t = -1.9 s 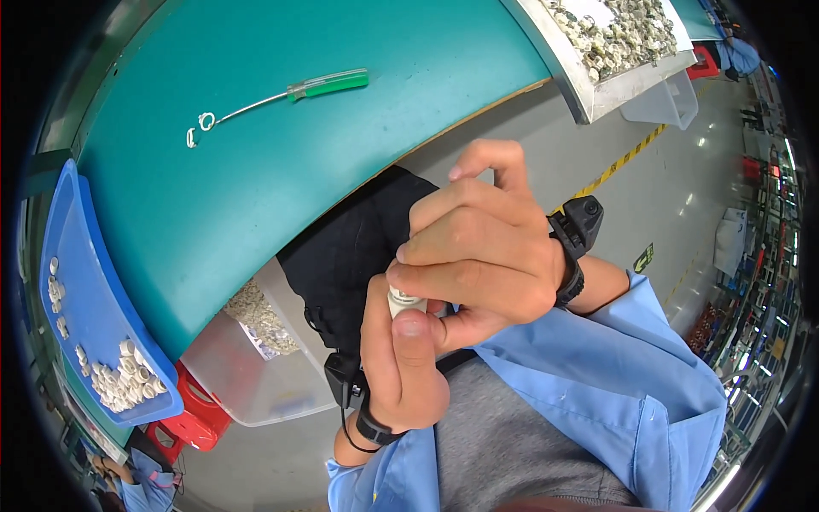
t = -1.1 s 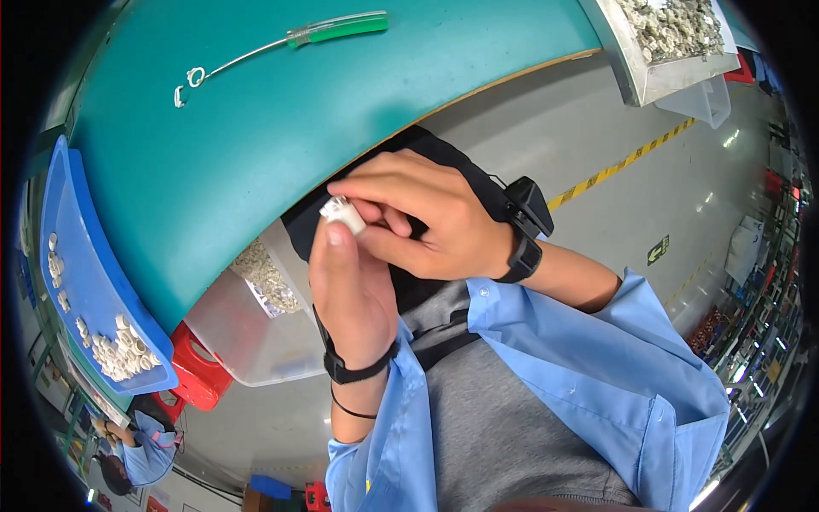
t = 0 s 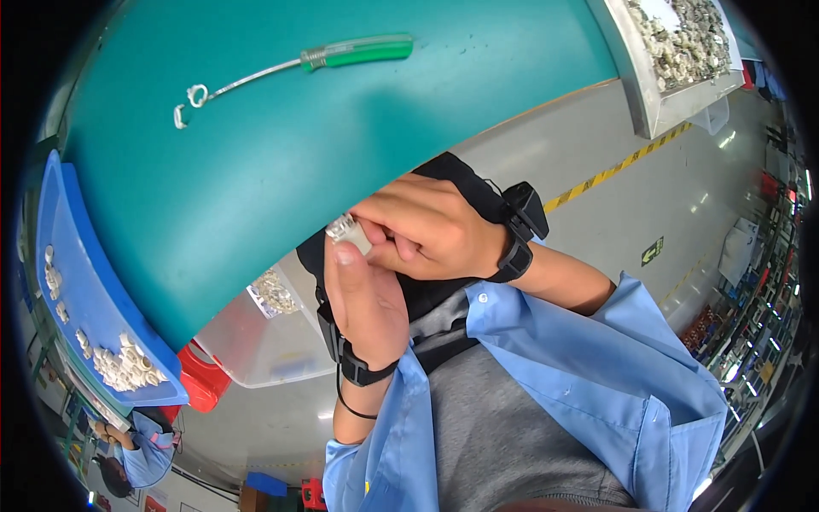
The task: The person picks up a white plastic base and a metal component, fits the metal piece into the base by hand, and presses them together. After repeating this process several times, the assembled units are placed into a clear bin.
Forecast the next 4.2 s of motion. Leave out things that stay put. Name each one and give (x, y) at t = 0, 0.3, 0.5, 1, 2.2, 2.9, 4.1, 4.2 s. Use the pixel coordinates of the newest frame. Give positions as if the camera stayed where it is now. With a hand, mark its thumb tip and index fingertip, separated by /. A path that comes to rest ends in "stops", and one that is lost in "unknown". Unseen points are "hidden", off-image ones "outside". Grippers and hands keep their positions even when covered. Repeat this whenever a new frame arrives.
white plastic base with metal insert: (349, 236) (350, 235) (352, 231) (397, 340) hidden hidden hidden hidden
left hand: (327, 246)/(378, 237) (328, 247)/(381, 236) (329, 245)/(384, 237) (340, 274)/(371, 258) unknown
right hand: (358, 252)/(338, 202) (359, 255)/(342, 201) (359, 253)/(342, 199) (418, 276)/(392, 221) (666, 24)/(666, 17) (690, 48)/(686, 10) (476, 318)/(485, 331) (469, 318)/(477, 328)

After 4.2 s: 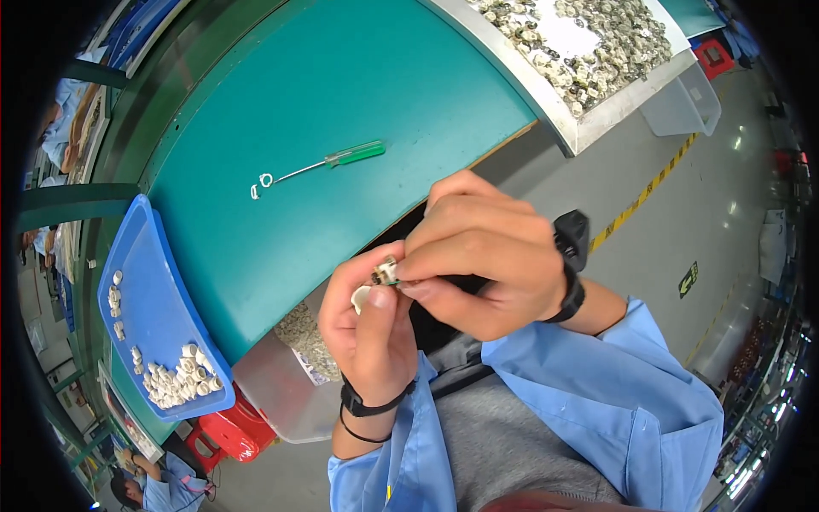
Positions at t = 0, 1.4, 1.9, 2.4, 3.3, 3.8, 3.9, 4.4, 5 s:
white plastic base: (362, 298) (369, 311) (369, 304) (385, 308) (389, 318) (387, 319) (389, 318) (396, 307) (415, 332)
small metal component: (386, 273) (393, 286) (401, 289) (401, 290) (396, 314) (394, 318) (393, 316) (411, 298) (430, 320)
left hand: (377, 281)/(384, 237) (392, 296)/(386, 263) (380, 304)/(391, 261) (384, 314)/(368, 246) (384, 321)/(366, 251) (389, 322)/(367, 254) (391, 324)/(367, 255) (412, 322)/(375, 281) (442, 339)/(399, 305)
right hand: (410, 280)/(403, 272) (413, 286)/(389, 270) (415, 294)/(393, 277) (418, 295)/(396, 283) (410, 315)/(389, 307) (410, 314)/(391, 312) (410, 313)/(391, 311) (422, 299)/(408, 292) (435, 321)/(435, 312)

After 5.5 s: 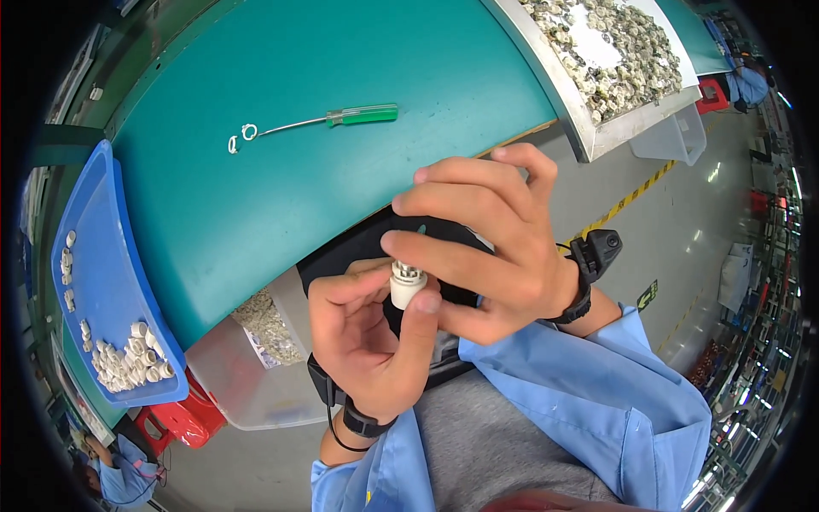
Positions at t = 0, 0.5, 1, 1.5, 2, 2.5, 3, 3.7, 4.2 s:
white plastic base: (407, 291) (411, 284) (407, 280) (366, 253) (370, 263) (358, 257) (357, 274) (372, 296) (418, 339)
small metal component: (407, 269) (407, 269) (396, 269) (360, 262) (372, 298) (344, 273) (345, 317) (332, 324) (365, 343)
left hand: (430, 296)/(385, 272) (407, 294)/(437, 265) (397, 272)/(429, 273) (354, 252)/(392, 253) (353, 250)/(393, 255) (350, 250)/(381, 251) (352, 259)/(378, 258) (380, 273)/(417, 276) (430, 335)/(464, 315)
right hand: (432, 278)/(410, 249) (427, 289)/(418, 253) (420, 281)/(407, 252) (378, 263)/(373, 229) (373, 265)/(371, 233) (368, 266)/(363, 242) (364, 277)/(355, 245) (390, 286)/(385, 245) (436, 326)/(446, 306)

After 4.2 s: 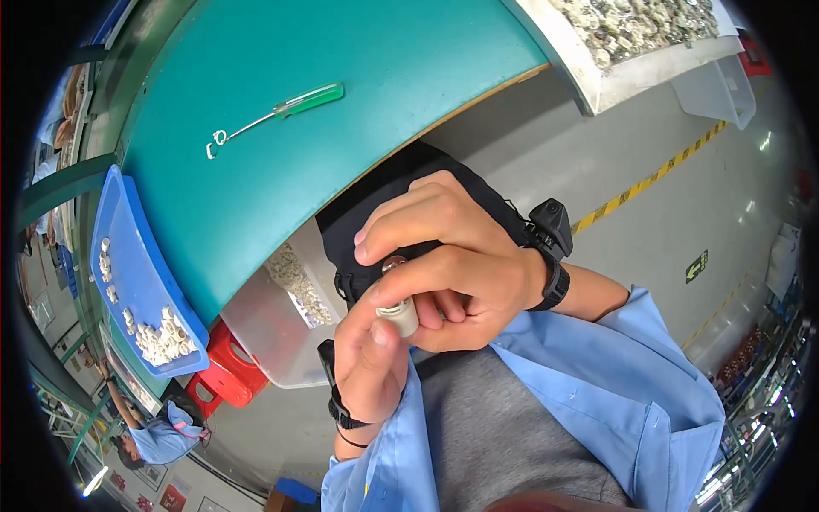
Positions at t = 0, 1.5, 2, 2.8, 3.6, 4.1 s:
small metal component: (393, 305) outside outside outside outside hidden
white plastic base: hidden hidden hidden hidden (55, 265) (136, 272)
right hand: (395, 313)/(380, 301) (591, 14)/outside outside (510, 168)/(457, 111) unknown

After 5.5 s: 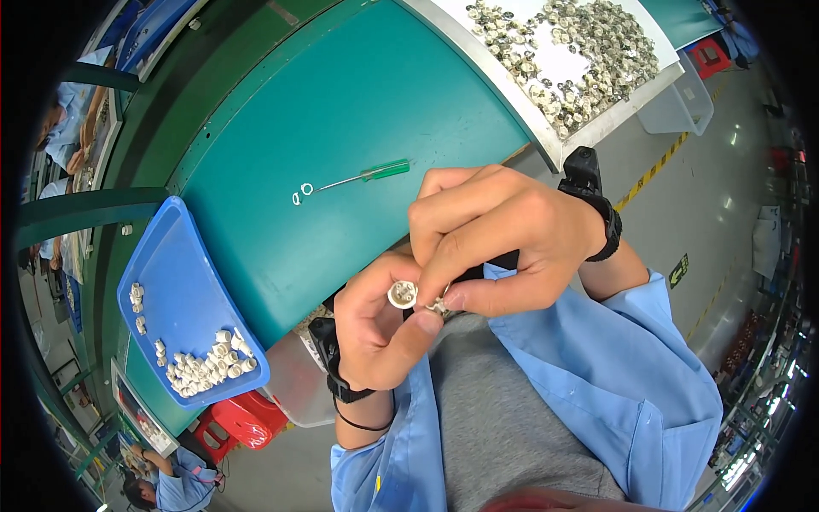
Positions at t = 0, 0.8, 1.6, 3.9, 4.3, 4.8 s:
white plastic base: (403, 294) (413, 290) (420, 283) (394, 265) (396, 264) (389, 261)
small metal component: (438, 306) (419, 276) (427, 272) (386, 258) stops
left hand: (429, 314)/(429, 281) (389, 293)/(404, 249) (416, 291)/(400, 236) (382, 267)/(408, 259) (382, 264)/(405, 250) (381, 264)/(402, 251)
right hand: (457, 303)/(433, 302) (435, 275)/(416, 264) (453, 294)/(426, 258) (403, 272)/(393, 250) stops

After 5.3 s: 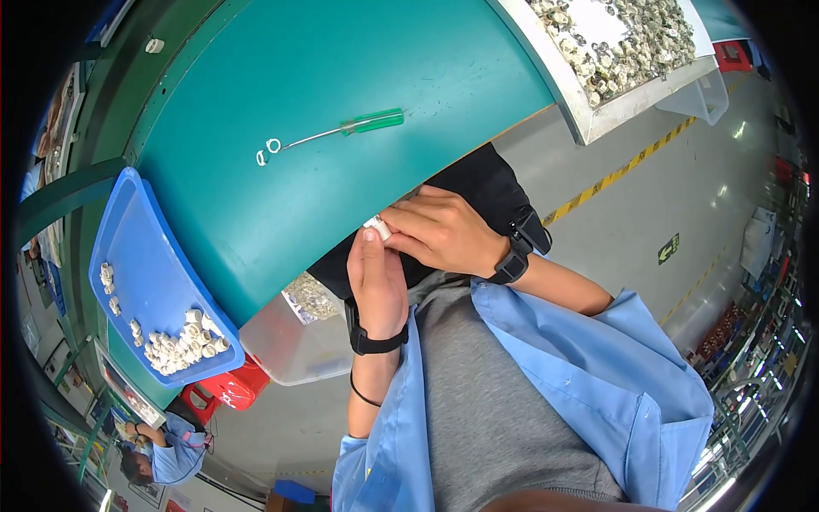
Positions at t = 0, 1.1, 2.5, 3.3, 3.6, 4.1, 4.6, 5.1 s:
white plastic base: (379, 229) outside hidden outside outside (463, 200) (409, 238) (390, 225)
small metal component: (372, 220) hidden hidden hidden hidden (457, 187) (401, 228) (385, 215)
left hand: (366, 230)/(390, 211) outside unknown
right hand: (391, 238)/(383, 212) (599, 51)/(601, 38) (604, 68)/(608, 64) (607, 58)/(610, 51) (609, 62)/(610, 56) (469, 255)/(488, 213) (422, 238)/(419, 229) (401, 224)/(398, 210)

